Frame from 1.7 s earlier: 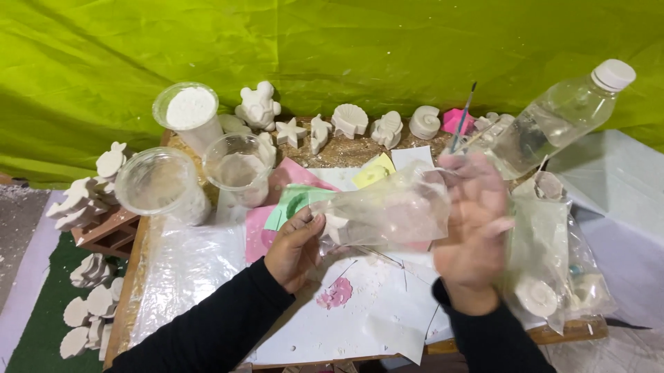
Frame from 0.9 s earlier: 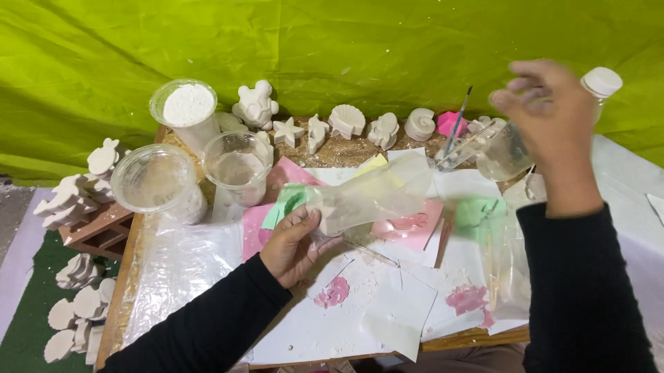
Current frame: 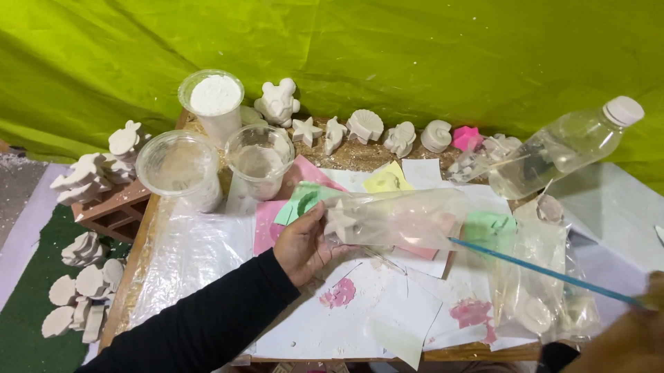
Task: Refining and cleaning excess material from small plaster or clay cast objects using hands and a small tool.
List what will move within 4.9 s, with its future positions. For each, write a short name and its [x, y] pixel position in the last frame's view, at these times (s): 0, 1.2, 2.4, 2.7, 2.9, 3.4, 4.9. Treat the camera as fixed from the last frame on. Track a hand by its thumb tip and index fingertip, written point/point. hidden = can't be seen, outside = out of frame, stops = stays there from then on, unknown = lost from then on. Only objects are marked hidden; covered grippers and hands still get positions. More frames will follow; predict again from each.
clear plastic bag with plaster star: [392, 218] [382, 197] [383, 205] [382, 204] [383, 203] [382, 191] [375, 228]
blue paintbrush: [545, 271] [365, 189] [372, 199] [372, 198] [372, 196] [369, 188] [375, 236]
left hand: [322, 201]/[343, 199] [315, 199]/[337, 192] [319, 198]/[339, 192] [319, 200]/[338, 194] [317, 200]/[337, 194] [318, 201]/[340, 196] [373, 281]/[372, 243]
right hand: [629, 300]/[625, 305] [564, 157]/[563, 148] [486, 156]/[482, 154] [485, 156]/[481, 152] [484, 153]/[485, 145] [522, 149]/[531, 140] [389, 202]/[386, 200]

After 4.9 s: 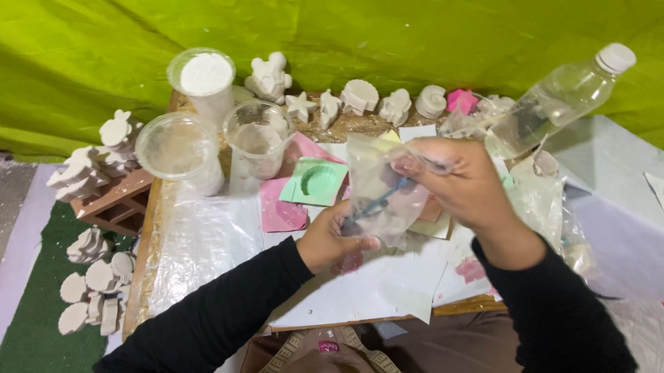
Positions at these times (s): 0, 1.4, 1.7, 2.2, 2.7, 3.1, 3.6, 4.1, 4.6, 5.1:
clear plastic bag with plaster star: [380, 192] [566, 227] [561, 223] [549, 212] stops
blue paintbrush: [380, 200] [564, 232] [557, 232] stops
light pink square mold: [427, 207] [427, 207] [427, 207] [427, 207] [447, 158] [418, 172] hidden hidden hidden [424, 162]
left hand: [381, 243]/[377, 209] [372, 237]/[376, 207] [377, 238]/[380, 209] [376, 235]/[376, 222] [385, 257]/[384, 256] [373, 263]/[378, 265] [377, 264]/[371, 268] [218, 261]/[207, 243] [351, 269]/[340, 259] [344, 265]/[343, 254]
right hand: [394, 161]/[391, 160] [589, 223]/[585, 241] [591, 225]/[593, 216] [475, 201]/[488, 181] [462, 164]/[470, 167] [427, 189]/[428, 194] [387, 173]/[371, 165] [371, 154]/[366, 150] [316, 116]/[330, 113] [292, 116]/[303, 95]

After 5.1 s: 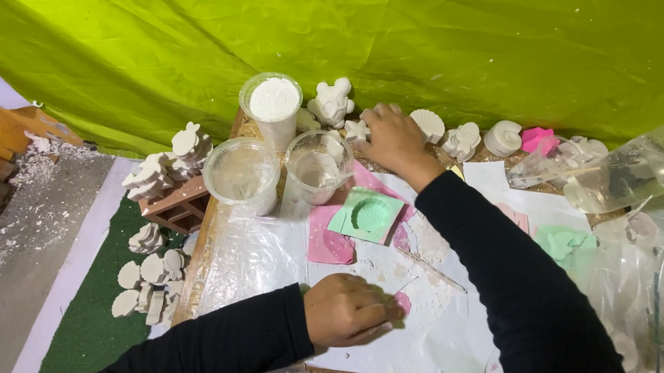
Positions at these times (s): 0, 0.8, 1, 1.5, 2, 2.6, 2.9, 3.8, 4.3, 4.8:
plaster dolphin cast: [389, 137] [400, 147] [436, 174] [381, 252] [381, 252] [385, 256] [384, 255] [385, 245] stops
flat wooden scraping stick: [433, 269] [433, 269] [433, 269] [415, 254] [439, 236] [404, 235] [400, 233] [397, 242] [393, 241] [391, 247]
left hand: [395, 326]/[396, 313] [391, 316]/[397, 309] [386, 286]/[393, 285] [389, 254]/[399, 241] [381, 266]/[392, 257] [384, 257]/[411, 261] [384, 253]/[407, 263] [383, 255]/[400, 225] [380, 248]/[403, 228] [374, 245]/[399, 238]
right hand: [353, 146]/[366, 124] [412, 155]/[410, 152] [460, 182]/[457, 179] [433, 280]/[441, 264] [446, 245]/[438, 233] [426, 257]/[418, 234] [423, 259]/[413, 238] [417, 267]/[406, 245] [418, 264]/[408, 248] [418, 262]/[400, 253]

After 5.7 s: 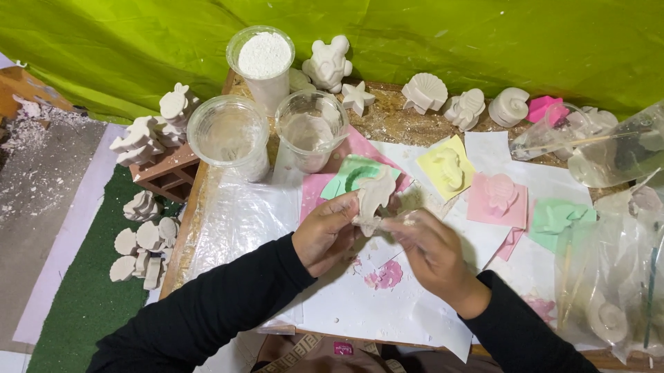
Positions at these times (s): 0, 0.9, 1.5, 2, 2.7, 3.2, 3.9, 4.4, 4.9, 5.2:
plaster dolphin cast: [373, 199] [372, 199] [369, 191] [384, 217] [384, 212] [386, 208] [385, 209] [386, 212] [383, 224] [382, 224]
flat wooden scraping stick: [376, 223] [376, 229] [382, 225] [404, 208] [393, 213] [403, 207] [403, 205] [403, 212] [396, 211] [392, 215]
left hand: [358, 203]/[382, 197] [356, 200]/[374, 208] [357, 200]/[378, 191] [374, 215]/[390, 209] [375, 223]/[394, 197] [375, 224]/[382, 188] [374, 223]/[382, 188] [376, 227]/[387, 191] [375, 225]/[395, 214] [373, 222]/[390, 216]
right hand: [407, 235]/[392, 226] [402, 236]/[387, 225] [405, 238]/[397, 221] [420, 223]/[408, 208] [410, 233]/[407, 212] [413, 231]/[410, 210] [420, 230]/[411, 211] [419, 231]/[412, 214] [418, 229]/[410, 213] [414, 232]/[406, 217]

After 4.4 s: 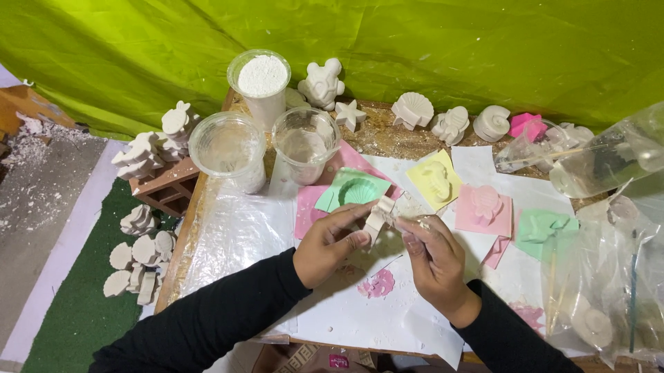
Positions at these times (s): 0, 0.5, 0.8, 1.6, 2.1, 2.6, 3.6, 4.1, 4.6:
plaster dolphin cast: [377, 221] [374, 232] [373, 232] [364, 225] [357, 224] [358, 221] [366, 238] [366, 230] [362, 221]
flat wooden scraping stick: [392, 220] [386, 220] [383, 223] [397, 215] [393, 216] [373, 230] [385, 212] [374, 216] [357, 235]
left hand: [367, 234]/[377, 201] [366, 233]/[386, 223] [364, 230]/[381, 225] [353, 209]/[376, 223] [358, 206]/[362, 226] [355, 204]/[357, 228] [372, 225]/[380, 216] [365, 222]/[374, 208] [360, 219]/[367, 201]
right hand: [408, 238]/[400, 222] [408, 236]/[399, 221] [404, 240]/[395, 225] [413, 230]/[401, 216] [409, 230]/[395, 216] [398, 241]/[383, 230] [413, 218]/[400, 207] [401, 232]/[389, 226] [388, 252]/[383, 245]

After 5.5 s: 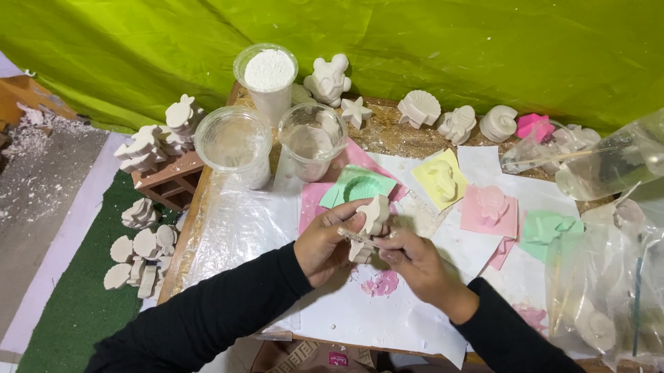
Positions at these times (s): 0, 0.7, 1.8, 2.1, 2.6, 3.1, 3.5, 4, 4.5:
plaster dolphin cast: [368, 226] [370, 226] [359, 211] [360, 212] [366, 223] [368, 222] stops
flat wooden scraping stick: [361, 238] [366, 243] [359, 236] [362, 234] [375, 223] [367, 230] [366, 232] [364, 232] [379, 218]
left hand: [366, 215]/[381, 201] [372, 220]/[379, 202] [353, 205]/[365, 188] [354, 205]/[366, 188] [364, 218]/[369, 200] [362, 211]/[374, 198] [364, 224]/[376, 201] [367, 217]/[375, 202] [364, 217]/[370, 206]
right hand: [386, 252]/[379, 252] [393, 242]/[382, 243] [385, 257]/[380, 248] [389, 255]/[384, 247] [401, 243]/[394, 245] [399, 248]/[389, 242] [391, 252]/[387, 244] [395, 249]/[387, 247] [403, 241]/[400, 238]

